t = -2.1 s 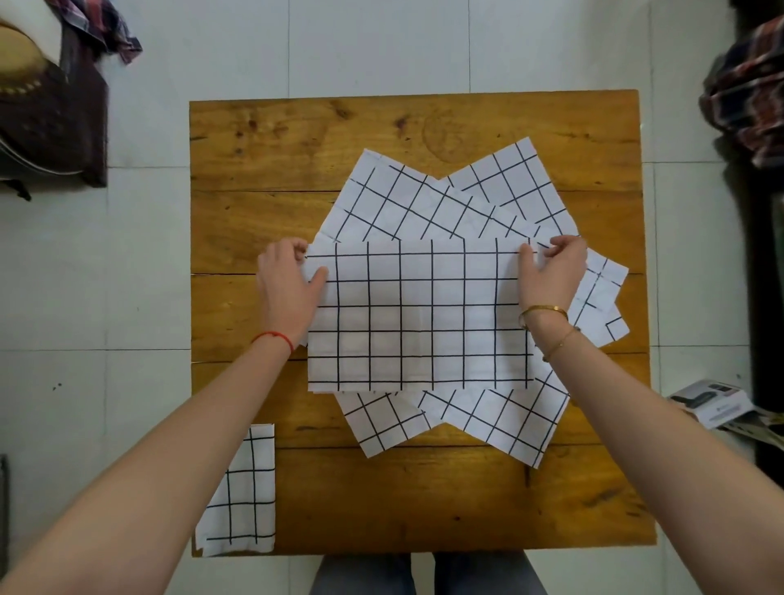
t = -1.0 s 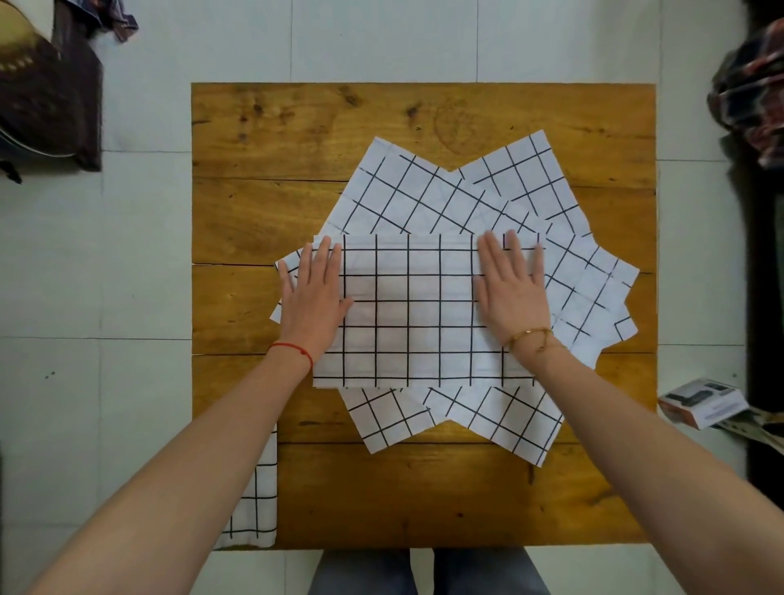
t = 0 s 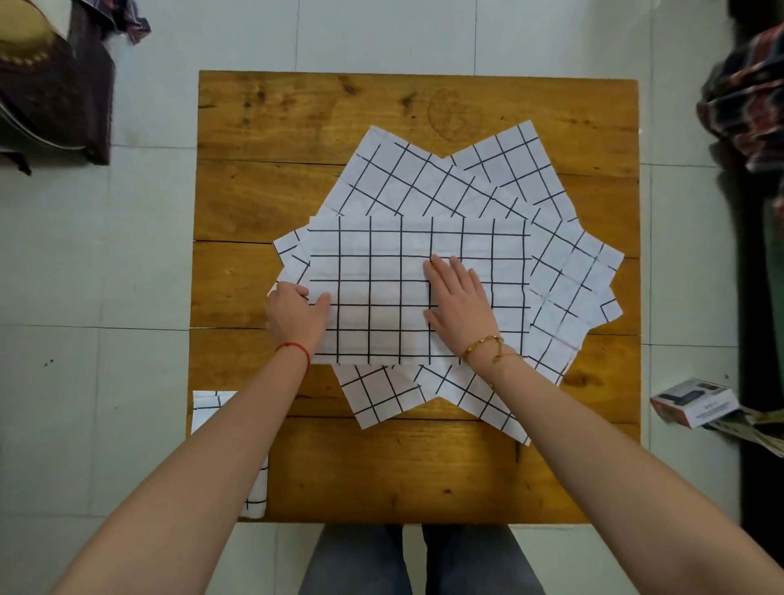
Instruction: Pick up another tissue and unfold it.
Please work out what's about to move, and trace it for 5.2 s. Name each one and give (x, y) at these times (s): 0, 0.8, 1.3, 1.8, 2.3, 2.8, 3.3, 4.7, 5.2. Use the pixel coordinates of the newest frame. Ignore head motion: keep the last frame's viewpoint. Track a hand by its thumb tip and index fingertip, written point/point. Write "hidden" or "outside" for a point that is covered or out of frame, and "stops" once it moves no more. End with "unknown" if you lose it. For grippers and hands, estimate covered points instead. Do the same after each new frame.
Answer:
white grid-patterned tissue: (419, 291) (418, 290) (457, 286) (451, 297) (459, 291) stops
left hand: (329, 291)/(309, 293) (385, 287)/(369, 241) (493, 294)/(470, 250) (404, 327)/(404, 282) (413, 329)/(410, 282) (416, 274)/(410, 218) (418, 276)/(410, 220) (405, 354)/(407, 335) (407, 295)/(397, 290)
right hand: (429, 309)/(430, 262) (406, 314)/(408, 262) (525, 260)/(499, 284) (493, 288)/(497, 289) (512, 271)/(515, 271) (434, 254)/(429, 212) (490, 254)/(494, 218) (484, 251)/(484, 228) (507, 277)/(513, 283)

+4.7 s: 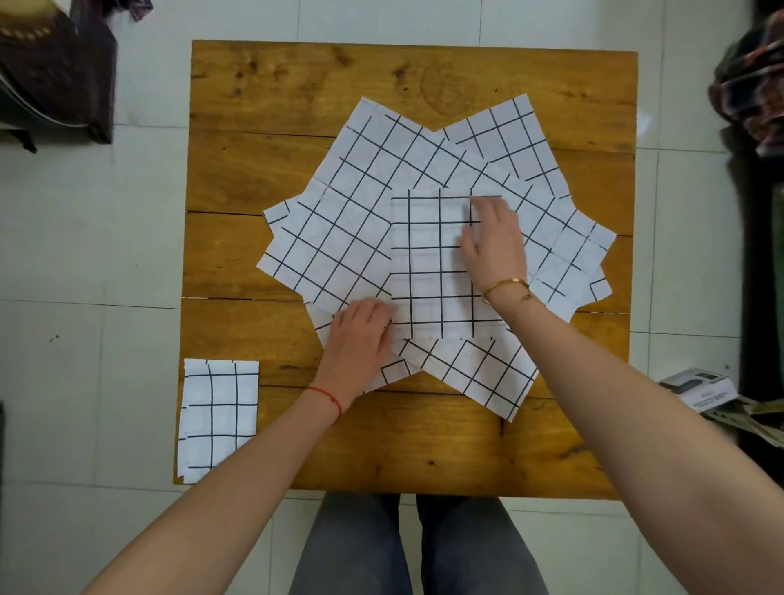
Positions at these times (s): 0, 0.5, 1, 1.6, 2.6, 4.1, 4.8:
white grid-patterned tissue: (446, 264) (446, 263) (443, 252) (463, 236) (447, 272) stops
left hand: (391, 326)/(394, 308) (395, 269)/(386, 264) (391, 265)/(388, 262) (396, 226)/(391, 232) (398, 275)/(387, 236) (386, 339)/(392, 298) (403, 298)/(386, 286)
right hand: (472, 225)/(474, 202) (496, 252)/(503, 258) (493, 249)/(499, 252) (530, 215)/(527, 226) (501, 262)/(519, 235) (437, 336)/(432, 303) (480, 254)/(477, 243)

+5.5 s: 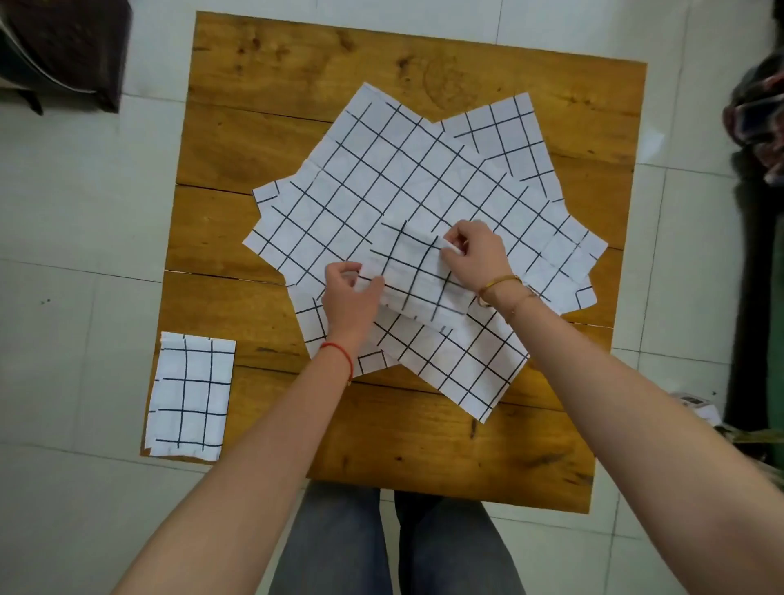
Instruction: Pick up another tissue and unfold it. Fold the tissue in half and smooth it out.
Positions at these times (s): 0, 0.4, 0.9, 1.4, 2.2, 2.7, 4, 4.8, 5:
white grid-patterned tissue: (416, 272) (377, 291) (293, 382) (265, 405) stops
white grid-patterned tissue: (419, 206) (419, 206) (419, 206) (419, 206) (419, 206) (430, 246) (490, 269) (566, 213) (554, 196)
left hand: (382, 275)/(360, 264) (349, 304)/(337, 289) (256, 391)/(253, 374) (226, 415)/(219, 390) (217, 330)/(223, 308) (243, 271)/(252, 248) (394, 251)/(387, 238) (301, 41)/(271, 28) outside
right hand: (449, 248)/(446, 244) (409, 293)/(415, 283) (329, 373)/(332, 383) (298, 405)/(302, 418) (322, 307)/(332, 292) (312, 281)/(312, 266) (446, 255)/(447, 266) outside unknown

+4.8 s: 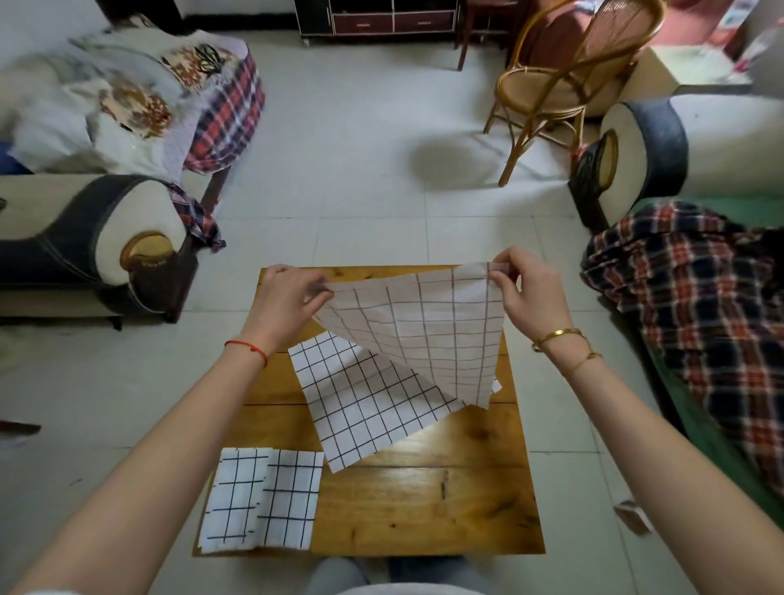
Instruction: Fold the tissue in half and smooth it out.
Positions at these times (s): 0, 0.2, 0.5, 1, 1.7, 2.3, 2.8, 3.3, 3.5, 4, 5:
white grid-patterned tissue: (429, 326) (420, 321) (405, 317) (400, 331) (388, 347) (380, 342) (383, 368) (385, 382) (386, 383) (387, 386) (389, 379)
left hand: (333, 291)/(327, 290) (325, 285)/(320, 283) (318, 287)/(315, 281) (302, 306)/(303, 298) (313, 271)/(315, 268) (316, 275)/(319, 271) (320, 359)/(325, 356) (328, 418)/(332, 410) (333, 399)/(331, 399) (323, 345)/(314, 350) (332, 342)/(322, 337)
right hand: (496, 275)/(496, 274) (511, 266)/(510, 263) (523, 264)/(524, 261) (529, 290)/(529, 287) (476, 254)/(480, 258) (457, 278)/(462, 283) (466, 359)/(454, 354) (455, 398)/(443, 398) (451, 394)/(444, 396) (438, 330)/(444, 339) (444, 325)/(453, 322)

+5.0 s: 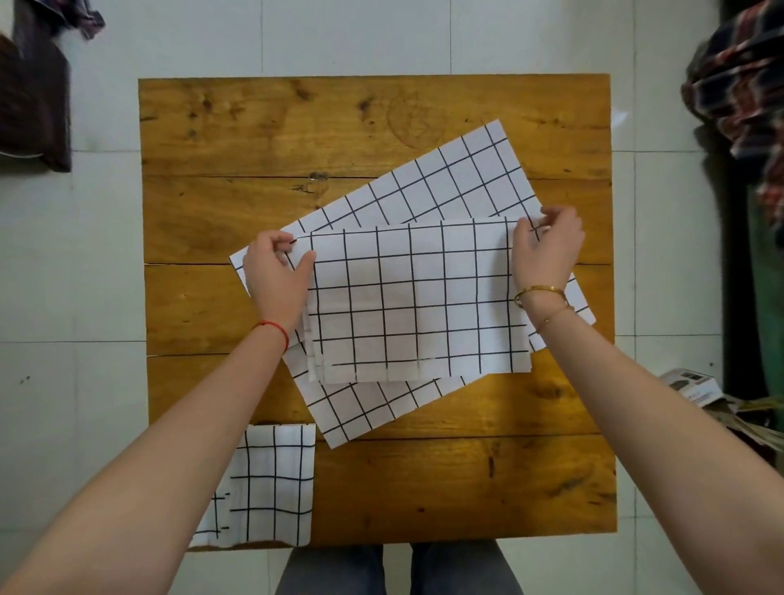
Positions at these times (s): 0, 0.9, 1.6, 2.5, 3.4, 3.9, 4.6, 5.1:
white grid-patterned tissue: (413, 301) (410, 299) (418, 301) (415, 302) (372, 314) (406, 314) (410, 310) (410, 302)
left hand: (313, 248)/(293, 238) (338, 283)/(322, 237) (330, 283)/(312, 244) (321, 299)/(317, 311) (330, 310)/(318, 272) (428, 315)/(422, 279) (356, 314)/(362, 271) (367, 299)/(363, 242)
right hand: (525, 219)/(540, 212) (393, 269)/(389, 233) (482, 258)/(493, 219) (423, 320)/(420, 272) (366, 336)/(365, 283) (459, 285)/(454, 317) (469, 275)/(467, 282) (461, 256)/(464, 252)

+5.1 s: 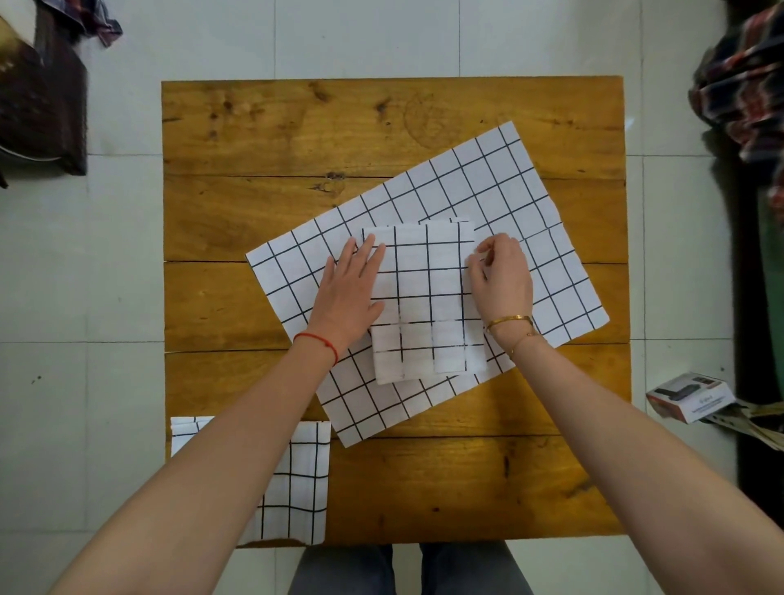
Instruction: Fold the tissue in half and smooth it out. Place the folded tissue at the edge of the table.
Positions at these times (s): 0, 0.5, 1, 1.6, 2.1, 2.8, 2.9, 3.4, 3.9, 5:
white grid-patterned tissue: (425, 301) (426, 296) (427, 297) (423, 296) (422, 298) (420, 299) (421, 299) (413, 303) (414, 299) (408, 336)
left hand: (382, 298)/(379, 240) (383, 296)/(372, 232) (384, 296)/(373, 234) (375, 349)/(369, 299) (374, 423)/(375, 376) (376, 307)/(363, 301) (377, 307)/(364, 300) (361, 307)/(360, 296) (357, 305)/(359, 298) (373, 348)/(365, 306)
right hand: (476, 255)/(479, 251) (399, 277)/(390, 239) (451, 255)/(457, 217) (405, 282)/(396, 248) (402, 284)/(394, 247) (474, 282)/(488, 282) (469, 283)/(480, 284) (455, 290)/(464, 287) (461, 291)/(470, 297) (440, 317)/(428, 295)

